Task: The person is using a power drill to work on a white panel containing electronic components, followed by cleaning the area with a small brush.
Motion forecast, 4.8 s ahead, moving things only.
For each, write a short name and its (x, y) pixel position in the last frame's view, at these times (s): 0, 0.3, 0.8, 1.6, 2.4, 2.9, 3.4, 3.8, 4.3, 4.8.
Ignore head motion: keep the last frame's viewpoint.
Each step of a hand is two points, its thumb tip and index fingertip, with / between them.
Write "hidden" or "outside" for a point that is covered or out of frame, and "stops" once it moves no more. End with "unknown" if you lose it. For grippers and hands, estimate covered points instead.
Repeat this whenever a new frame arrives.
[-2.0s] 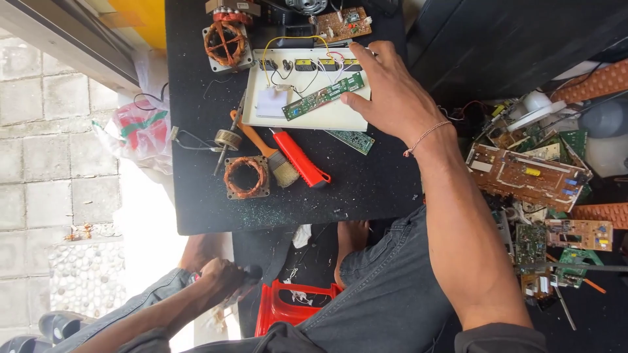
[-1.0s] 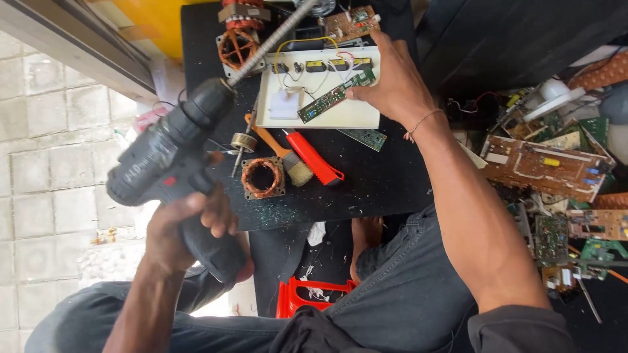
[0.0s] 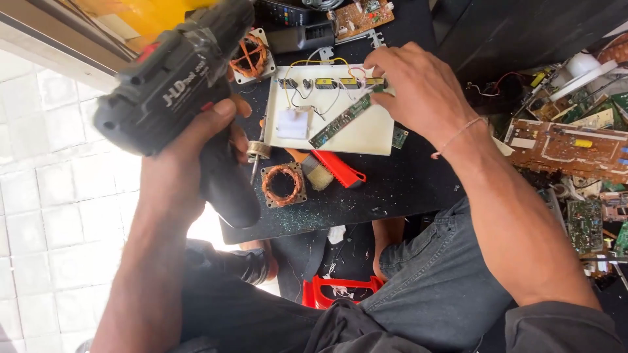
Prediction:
black cordless drill: (182, 93) (214, 88) (222, 84) (259, 107) (268, 119) (256, 132) (240, 177) (264, 176) stops
white panel with wired components: (331, 109) (335, 110) (335, 110) (335, 110) (336, 111) (340, 102) (353, 72) (345, 69) stops
long narrow green circuit board with wires: (342, 120) (339, 118) (347, 70) (345, 111) (344, 116) (345, 111) (369, 87) (371, 81) stops
left hand: (232, 106)/(232, 84) (252, 104)/(255, 99) (262, 97)/(263, 93) (296, 130)/(287, 135) (305, 142)/(296, 152) (295, 159)/(288, 160) (285, 200)/(280, 195) (301, 209)/(297, 187) (304, 208)/(303, 184) (304, 208)/(303, 190)
right hand: (371, 105)/(370, 74) (370, 109)/(371, 82) (387, 75)/(392, 70) (375, 110)/(355, 83) (381, 83)/(400, 79) (383, 89)/(395, 67) (405, 51)/(410, 16) (400, 46)/(405, 4) stops

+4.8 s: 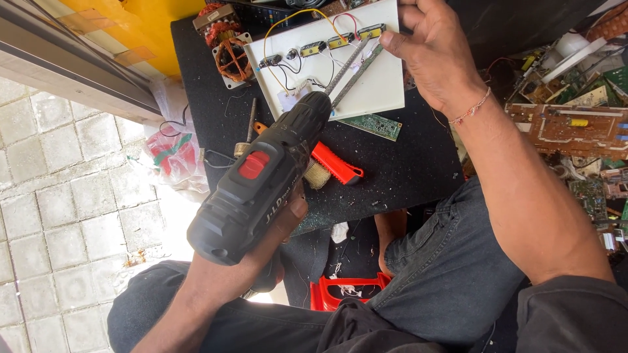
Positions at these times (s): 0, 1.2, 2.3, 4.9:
black cordless drill: (261, 178) (264, 178) (284, 163) (309, 154)
white panel with wired components: (328, 66) (326, 64) (323, 88) (323, 88)
long narrow green circuit board with wires: (357, 76) (358, 74) (345, 87) (345, 87)
left hand: (301, 208)/(299, 190) (297, 208)/(290, 181) (314, 190)/(296, 192) (324, 189)/(313, 166)
right hand: (383, 38)/outside (379, 37)/outside (381, 77)/(377, 56) (465, 335)/(402, 305)

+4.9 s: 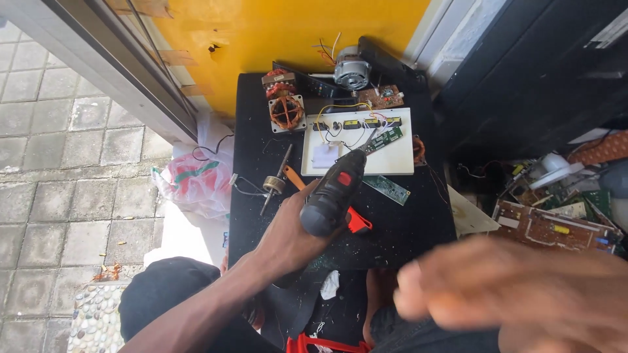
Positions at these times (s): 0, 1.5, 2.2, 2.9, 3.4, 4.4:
black cordless drill: (336, 192) (306, 207) (313, 210) (309, 211) (311, 214) (304, 215)
white panel with wired components: (357, 142) (357, 122) (357, 117) (357, 117) (358, 118) (363, 111)
long narrow green circuit board with wires: (381, 142) (383, 132) (389, 127) (389, 127) (390, 128) (380, 129)
left hand: (344, 224)/(336, 203) (334, 236)/(322, 229) (346, 236)/(332, 237) (341, 237)/(334, 230) (341, 239)/(336, 228) (327, 243)/(318, 234)
right hand: (469, 346)/(412, 326) (411, 105)/(412, 98) (410, 105)/(414, 96) (410, 105)/(413, 95) (410, 106)/(413, 96) (412, 111)/(421, 95)

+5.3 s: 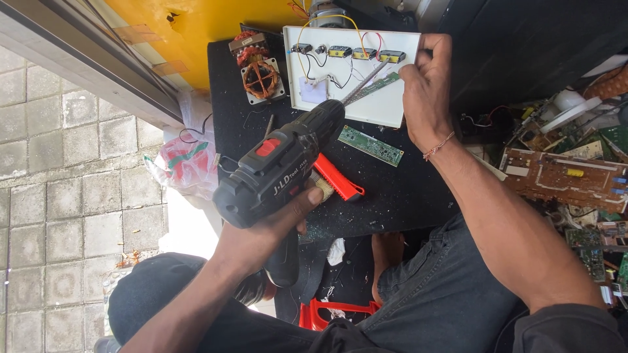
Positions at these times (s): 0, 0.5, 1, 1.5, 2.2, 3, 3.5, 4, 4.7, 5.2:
black cordless drill: (278, 167) (281, 179) (283, 168) (277, 158) (280, 155) (282, 177) (281, 184) (280, 174) (262, 156) (267, 157)
left hand: (318, 190)/(311, 197) (313, 199)/(307, 210) (311, 189)/(316, 189) (309, 180)/(308, 168) (308, 183)/(292, 143) (312, 201)/(290, 164) (311, 215)/(304, 199) (314, 206)/(310, 180) (278, 174)/(287, 148) (293, 178)/(292, 153)

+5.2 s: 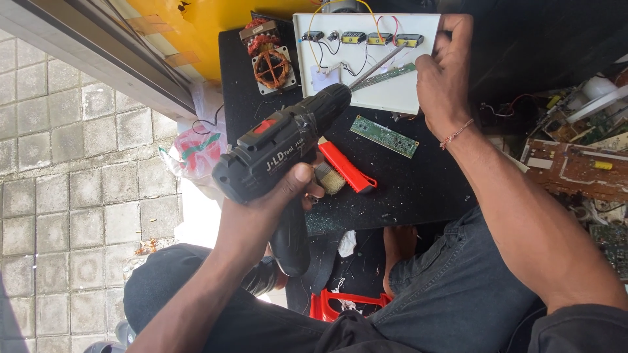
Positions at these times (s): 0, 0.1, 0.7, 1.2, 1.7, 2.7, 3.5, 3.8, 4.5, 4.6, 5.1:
black cordless drill: (279, 147) (286, 154) (289, 171) (291, 172) (291, 174) (274, 164) (274, 161) (269, 161) (274, 162) stops
left hand: (305, 168)/(304, 143) (323, 182)/(316, 162) (323, 197)/(298, 153) (322, 201)/(295, 156) (321, 199)/(308, 165) (311, 191)/(299, 170) (307, 185)/(297, 168) (304, 186)/(294, 164) (307, 187)/(296, 171) (306, 188)/(295, 167) (309, 188)/(299, 165)
right hand: (422, 64)/(432, 29) (423, 64)/(434, 30) (422, 65)/(428, 27) (422, 65)/(428, 28) (422, 66)/(431, 27) (422, 64)/(418, 25) stops

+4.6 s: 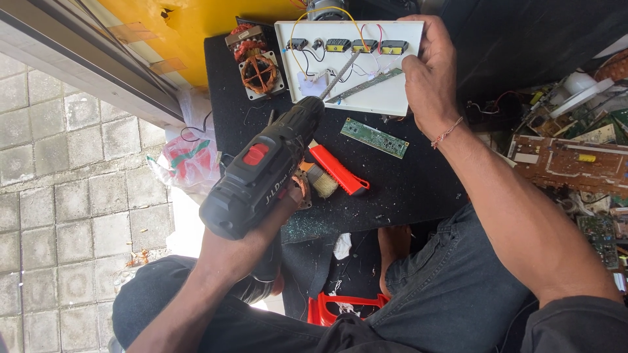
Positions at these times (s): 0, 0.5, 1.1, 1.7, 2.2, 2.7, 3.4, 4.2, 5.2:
black cordless drill: (261, 169) (264, 170) (253, 173) (236, 166) (248, 175) (247, 176) (241, 178) (237, 171) (238, 170)
left hand: (295, 194)/(284, 173) (299, 194)/(287, 171) (286, 197)/(276, 172) (274, 185)/(283, 164) (294, 192)/(291, 208) (291, 194)/(287, 211) (284, 195)/(281, 197) (280, 188)/(275, 200) (279, 187)/(272, 202)

